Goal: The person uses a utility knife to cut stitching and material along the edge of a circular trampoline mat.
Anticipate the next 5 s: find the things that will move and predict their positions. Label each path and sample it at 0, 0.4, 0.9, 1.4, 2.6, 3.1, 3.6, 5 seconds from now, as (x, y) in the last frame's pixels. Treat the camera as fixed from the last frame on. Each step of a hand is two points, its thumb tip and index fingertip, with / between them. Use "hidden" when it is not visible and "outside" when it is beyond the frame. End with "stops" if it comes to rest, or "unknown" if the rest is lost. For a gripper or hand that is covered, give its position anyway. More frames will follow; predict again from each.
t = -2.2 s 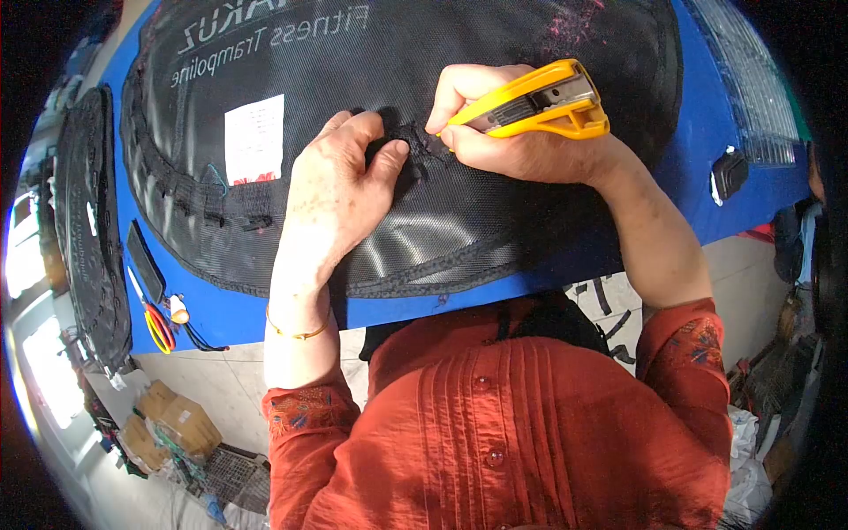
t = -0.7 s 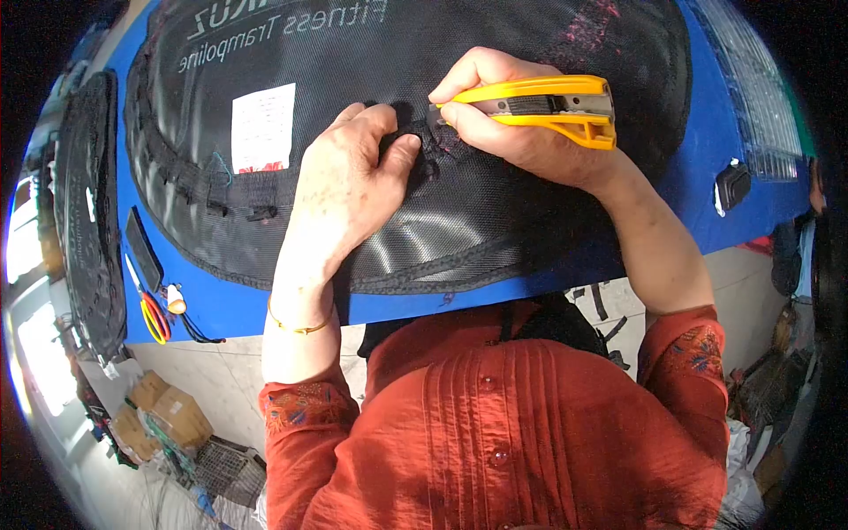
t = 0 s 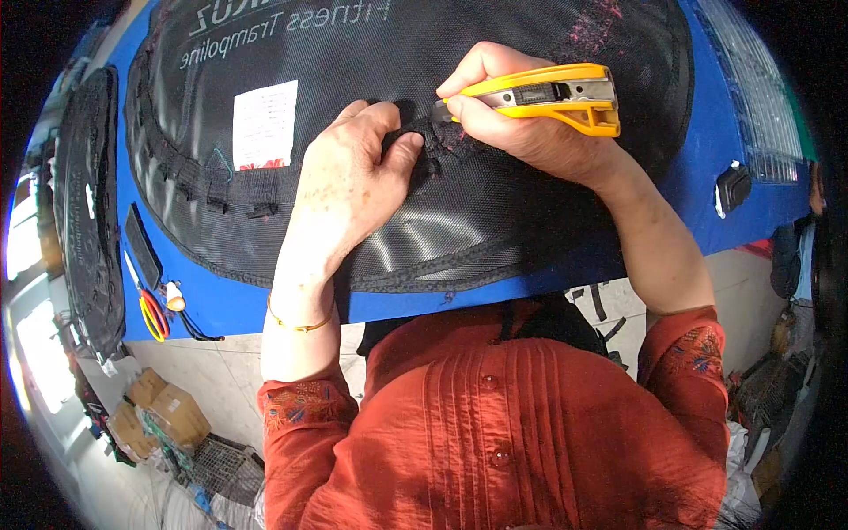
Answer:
yellow utility knife: (541, 97) (535, 96) (534, 95) (536, 90) (541, 96) (552, 76) (554, 67) (550, 98)
left hand: (412, 139)/(394, 138) (413, 138)/(393, 136) (412, 138)/(391, 138) (410, 138)/(392, 137) (412, 139)/(391, 139) (415, 142)/(382, 138) (409, 123)/(374, 133) (408, 134)/(386, 140)
right hand: (455, 110)/(457, 95) (452, 107)/(460, 93) (450, 111)/(459, 95) (448, 111)/(460, 98) (453, 110)/(452, 99) (475, 94)/(462, 87) (481, 73)/(466, 68) (478, 114)/(471, 99)

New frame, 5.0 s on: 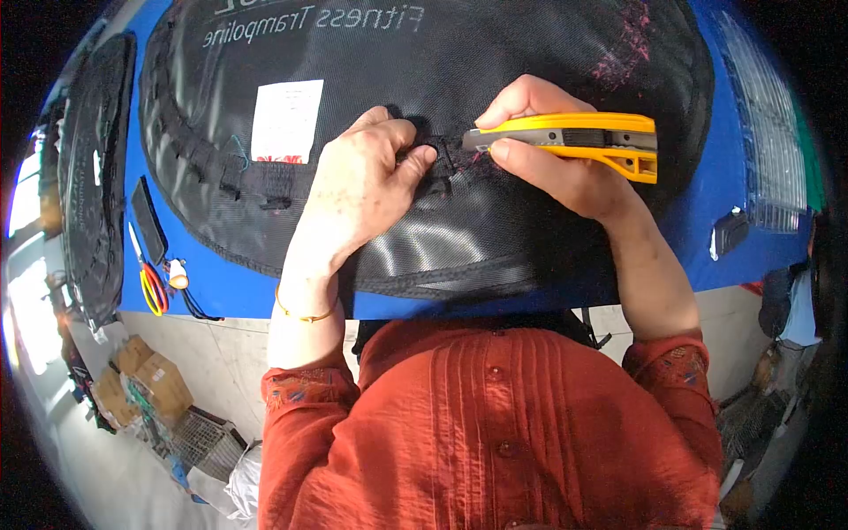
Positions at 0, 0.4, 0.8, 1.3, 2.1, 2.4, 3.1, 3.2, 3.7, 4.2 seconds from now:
yellow utility knife: (570, 140) (559, 153) (555, 163) (559, 159) (554, 153) (550, 149) (546, 158) (547, 156) (543, 151) (551, 147)
right hand: (500, 146)/(496, 130) (485, 161)/(485, 138) (484, 167)/(480, 146) (487, 174)/(487, 155) (491, 157)/(477, 125) (487, 161)/(475, 129) (486, 164)/(472, 133) (484, 165)/(471, 134) (485, 157)/(474, 127) (487, 162)/(483, 134)

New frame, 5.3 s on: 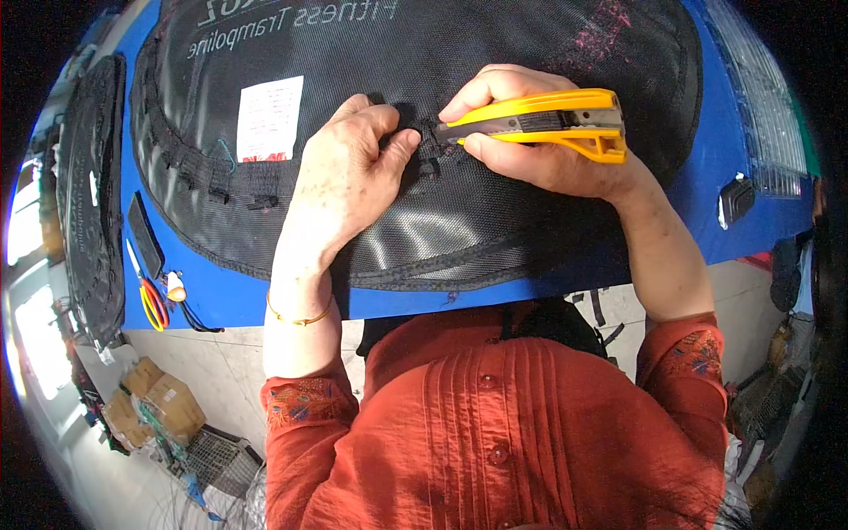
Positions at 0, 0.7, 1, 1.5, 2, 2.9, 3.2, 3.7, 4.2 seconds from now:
yellow utility knife: (543, 122) (548, 122) (547, 118) (554, 111) (545, 125) (552, 107) (554, 104) (555, 98) (551, 114)
left hand: (412, 136)/(392, 135) (411, 134)/(391, 135) (424, 146)/(383, 141) (412, 141)/(393, 134) (408, 139)/(391, 138) (398, 132)/(381, 130) (395, 127)/(393, 112) (411, 128)/(390, 121) (406, 135)/(386, 135)
right hand: (479, 139)/(468, 118) (485, 145)/(470, 123) (483, 144)/(472, 123) (486, 139)/(473, 119) (483, 145)/(467, 125) (486, 132)/(479, 116) (490, 130)/(482, 114) (492, 130)/(486, 114) (479, 127)/(475, 108)

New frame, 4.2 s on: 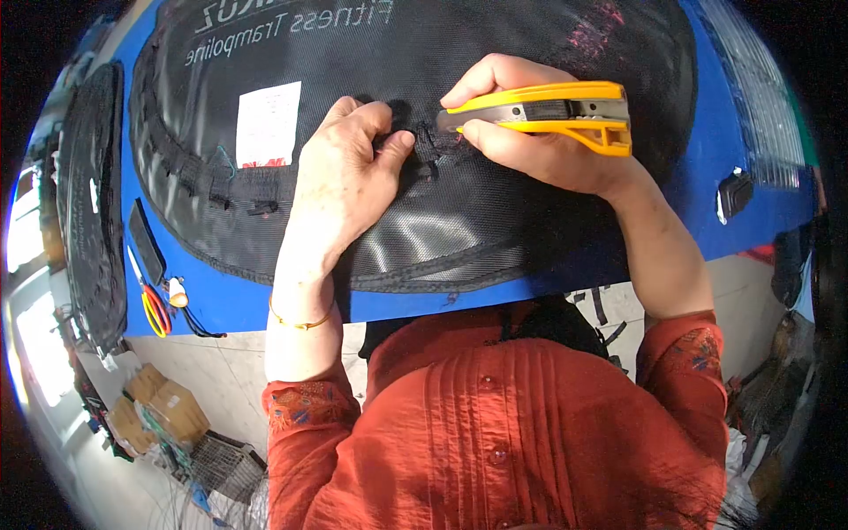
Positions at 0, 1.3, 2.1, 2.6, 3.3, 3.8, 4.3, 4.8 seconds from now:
yellow utility knife: (546, 113) (530, 117) (533, 106) (528, 106) (537, 102) stops
right hand: (475, 128)/(470, 109) (459, 128)/(458, 104) (459, 139)/(457, 124) (455, 129)/(454, 112) (466, 133)/(465, 119) (466, 145)/(469, 138) (468, 141)/(471, 130) (470, 134)/(471, 126)

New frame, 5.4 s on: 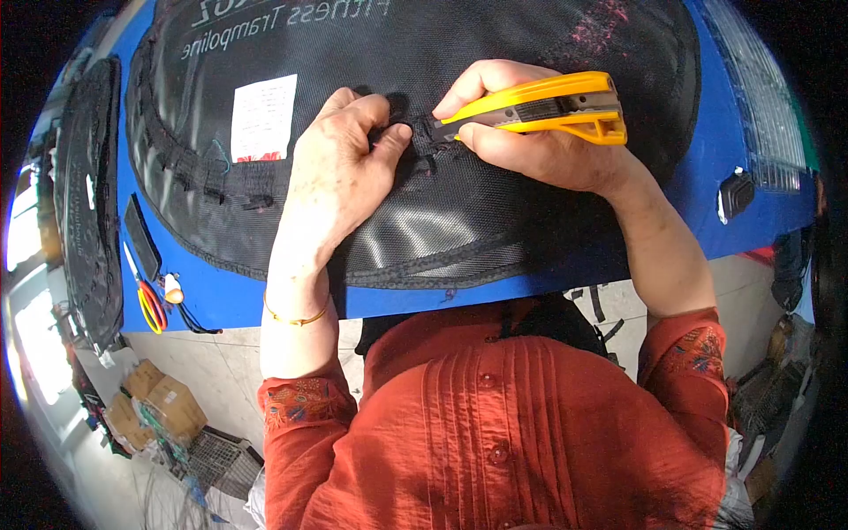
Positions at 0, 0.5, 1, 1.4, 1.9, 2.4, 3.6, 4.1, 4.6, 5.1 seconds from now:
yellow utility knife: (543, 109) (543, 106) (541, 108) (539, 112) (552, 65) (570, 38) (569, 52) (569, 71) (541, 95) (539, 97)
left hand: (401, 128)/(384, 128) (401, 129)/(383, 128) (401, 131)/(383, 130) (401, 129)/(382, 131) (402, 130)/(383, 132) (413, 125)/(397, 127) (421, 125)/(393, 131) (414, 127)/(396, 133) stops
right hand: (469, 130)/(456, 113) (469, 133)/(456, 117) (471, 132)/(462, 119) (472, 135)/(459, 119) (495, 75)/(478, 59) (516, 36)/(494, 32) (510, 62)/(486, 56) (499, 75)/(482, 70) (465, 98)/(456, 85) (464, 111)/(463, 98)

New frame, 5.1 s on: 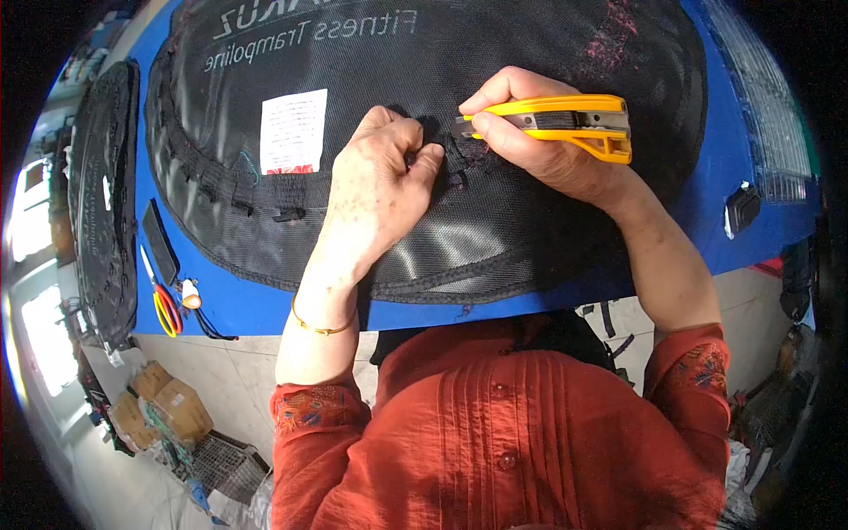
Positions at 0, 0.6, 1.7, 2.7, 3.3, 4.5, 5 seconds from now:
yellow utility knife: (553, 123) (563, 109) (556, 122) (563, 115) (563, 127) stops
right hand: (482, 136)/(481, 123) (488, 126)/(481, 119) (481, 139)/(488, 135) (495, 134)/(493, 132) (490, 134)/(484, 130) (489, 146)/(494, 139) (491, 143)/(485, 135)

